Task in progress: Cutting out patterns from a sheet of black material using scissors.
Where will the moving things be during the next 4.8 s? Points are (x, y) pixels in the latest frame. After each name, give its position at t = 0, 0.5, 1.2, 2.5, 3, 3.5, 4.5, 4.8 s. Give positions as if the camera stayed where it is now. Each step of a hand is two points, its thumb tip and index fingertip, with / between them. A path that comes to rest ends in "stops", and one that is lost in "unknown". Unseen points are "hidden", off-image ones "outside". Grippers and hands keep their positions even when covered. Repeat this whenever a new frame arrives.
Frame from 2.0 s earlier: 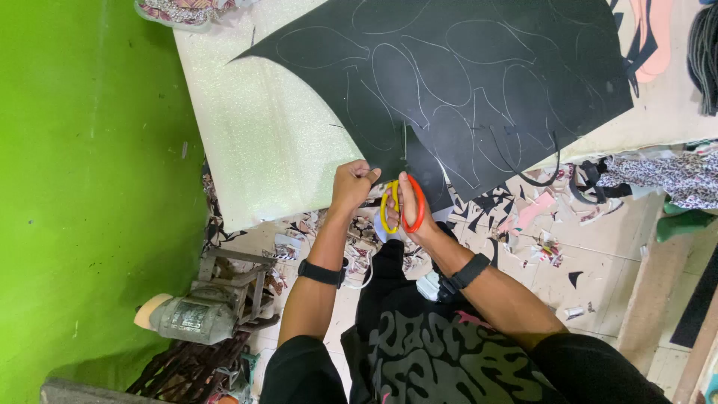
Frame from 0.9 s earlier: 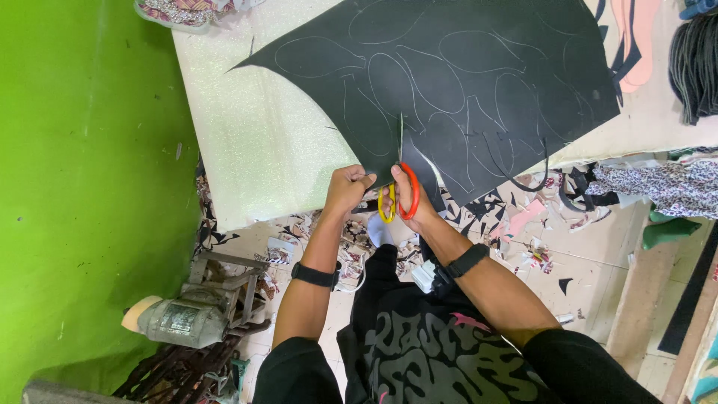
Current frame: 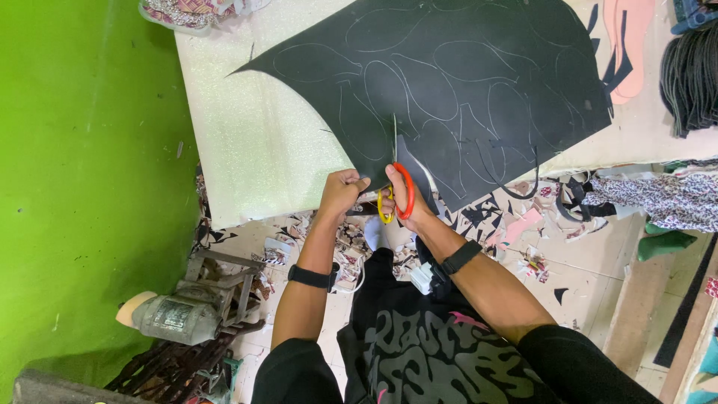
scissors with red and yellow handles: (396, 176) (397, 175) (399, 175) (486, 154) (479, 143) (450, 122) (441, 126) (439, 125)
large black sheet with traced patterns: (451, 99) (452, 99) (454, 100) (465, 53) stops
left hand: (369, 180)/(363, 188) (370, 182)/(364, 190) (369, 182)/(363, 191) (419, 192)/(416, 192) (412, 188)/(404, 181) (402, 151)/(396, 153) (415, 152)/(411, 146) (413, 149)/(409, 145)
right hand: (391, 167)/(387, 177) (399, 160)/(383, 176) (401, 161)/(381, 180) (497, 166)/(494, 171) (480, 136)/(484, 158) (452, 116)/(459, 135) (441, 116)/(447, 139) (440, 118)/(454, 137)

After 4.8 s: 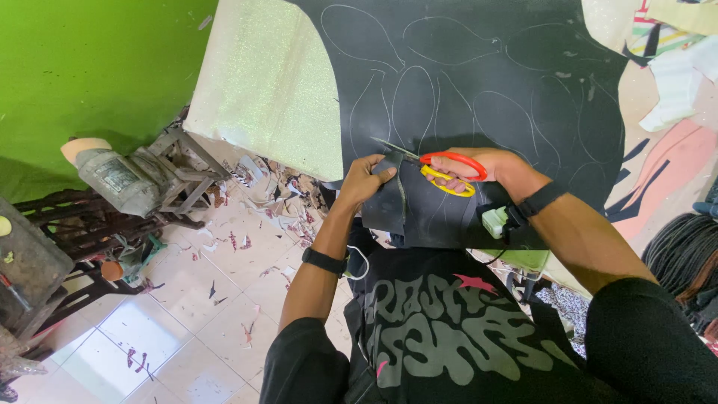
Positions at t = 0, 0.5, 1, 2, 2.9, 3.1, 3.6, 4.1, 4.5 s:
scissors with red and yellow handles: (427, 164) (426, 164) (436, 171) (615, 211) outside outside (685, 332) (613, 370) (671, 387)
small black piece with one traced oval: (385, 200) (385, 200) (388, 205) (553, 249) (661, 209) (681, 230) (690, 242) (620, 254) (671, 256)
left hand: (395, 170)/(395, 164) (394, 170)/(395, 162) (402, 179)/(401, 167) (556, 267)/(560, 243) (586, 279)/(628, 228) (629, 279)/(649, 244) (677, 312)/(674, 247) (613, 314)/(611, 254) (659, 335)/(653, 252)
right hand: (430, 158)/(435, 182) (427, 162)/(431, 182) (442, 172)/(444, 190) (568, 249)/(594, 218) (640, 312)/(692, 302) (648, 323)/(693, 309) (629, 350)/(645, 323) outside/(586, 350) outside/(635, 342)

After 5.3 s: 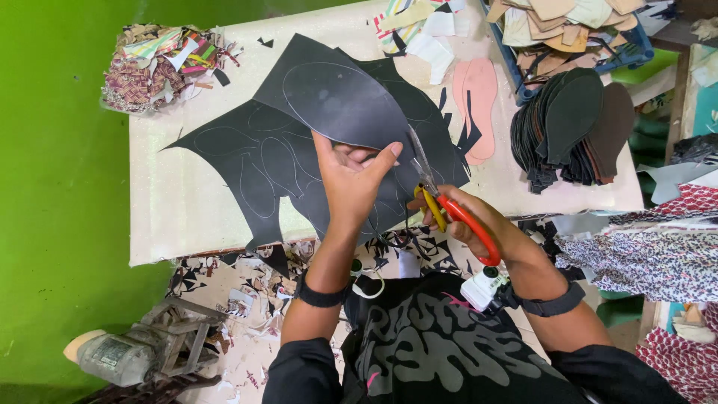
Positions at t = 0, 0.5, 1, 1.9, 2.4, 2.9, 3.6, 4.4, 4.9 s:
scissors with red and yellow handles: (435, 195) (434, 194) (429, 195) (430, 200) (431, 202) (432, 200) (416, 155) (416, 164) (416, 166)
small black piece with one traced oval: (334, 101) (338, 104) (335, 105) (338, 113) (355, 123) (342, 112) (339, 67) (332, 71) (342, 84)
left hand: (394, 148)/(336, 104) (397, 151)/(342, 110) (392, 151)/(340, 111) (378, 142)/(352, 118) (391, 158)/(383, 145) (396, 162)/(388, 150) (386, 106)/(376, 102) (386, 113)/(377, 106) (391, 125)/(383, 115)
right hand: (455, 226)/(418, 196) (453, 227)/(418, 200) (447, 232)/(419, 210) (437, 229)/(424, 216) (451, 243)/(415, 213) (454, 246)/(411, 210) (441, 182)/(397, 163) (427, 191)/(401, 178) (429, 192)/(398, 179)

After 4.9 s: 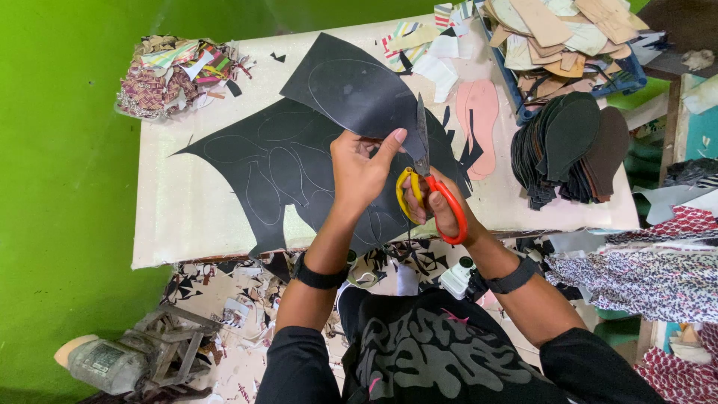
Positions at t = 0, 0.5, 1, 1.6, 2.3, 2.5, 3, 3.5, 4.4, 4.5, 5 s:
scissors with red and yellow handles: (424, 173) (425, 176) (425, 176) (426, 178) (423, 181) (423, 182) (423, 182) (428, 191) stops
small black piece with one traced oval: (358, 93) (360, 104) (361, 109) (364, 115) (359, 118) (359, 121) (361, 123) (364, 127) stops
left hand: (402, 134)/(395, 124) (406, 140)/(400, 131) (405, 145)/(399, 133) (404, 154)/(401, 145) (398, 163)/(396, 151) (401, 165)/(396, 154) (399, 170)/(395, 158) (393, 147)/(390, 142) (396, 149)/(392, 143) stops
right hand: (437, 197)/(406, 185) (436, 194)/(408, 190) (431, 191)/(409, 191) (428, 193)/(409, 192) (424, 196)/(410, 197) (424, 196)/(410, 199) (425, 197)/(419, 201) (422, 210)/(415, 203) (432, 211)/(419, 204) (432, 210)/(413, 203) (431, 209)/(424, 210)

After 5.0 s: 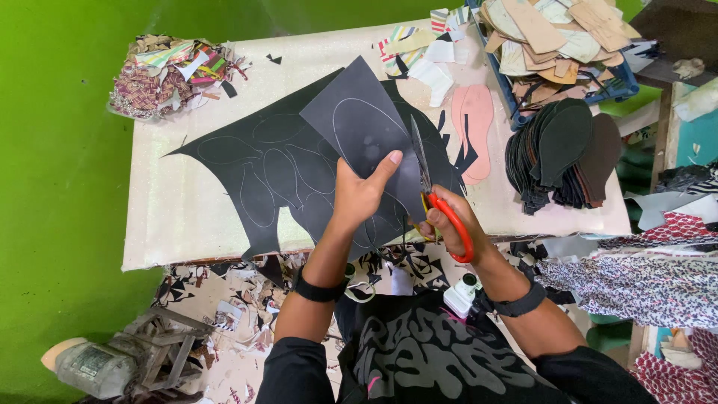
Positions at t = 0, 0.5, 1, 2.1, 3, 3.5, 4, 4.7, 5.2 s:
small black piece with one traced oval: (365, 130) (370, 133) (369, 135) (371, 144) (371, 150) (371, 154) (371, 159) (374, 165) (378, 169)
left hand: (396, 155)/(391, 146) (401, 159)/(395, 148) (402, 159)/(398, 151) (401, 170)/(391, 160) (396, 180)/(391, 171) (397, 185)/(390, 171) (392, 190)/(386, 173) (395, 198)/(391, 176) (396, 202)/(394, 183)
right hand: (432, 210)/(424, 211) (436, 214)/(424, 210) (448, 220)/(413, 200) (438, 221)/(417, 211) (433, 225)/(417, 220) (434, 224)/(418, 222) (433, 224)/(412, 217) (430, 224)/(414, 222) (425, 224)/(405, 213)

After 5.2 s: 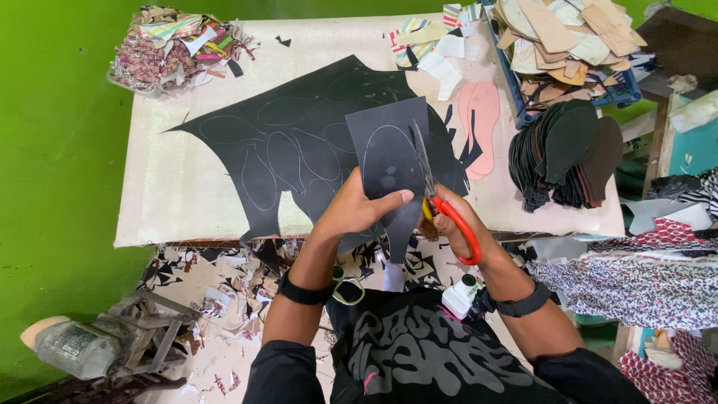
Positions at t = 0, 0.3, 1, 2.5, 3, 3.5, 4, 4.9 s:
small black piece with one traced oval: (392, 162) (392, 163) (394, 174) (399, 189) (396, 195) (390, 201) (382, 207) (371, 216)
left hand: (408, 196)/(407, 177) (407, 198)/(406, 179) (395, 161)/(398, 161) (410, 169)/(408, 168) (409, 174)/(406, 173) (404, 178)/(396, 173) (399, 184)/(394, 179) (394, 196)/(394, 186)
right hand: (440, 218)/(416, 208) (441, 219)/(418, 210) (428, 214)/(425, 212) (440, 218)/(424, 210) (436, 218)/(428, 210) (434, 218)/(425, 210) (431, 221)/(426, 215) (425, 222)/(423, 215)

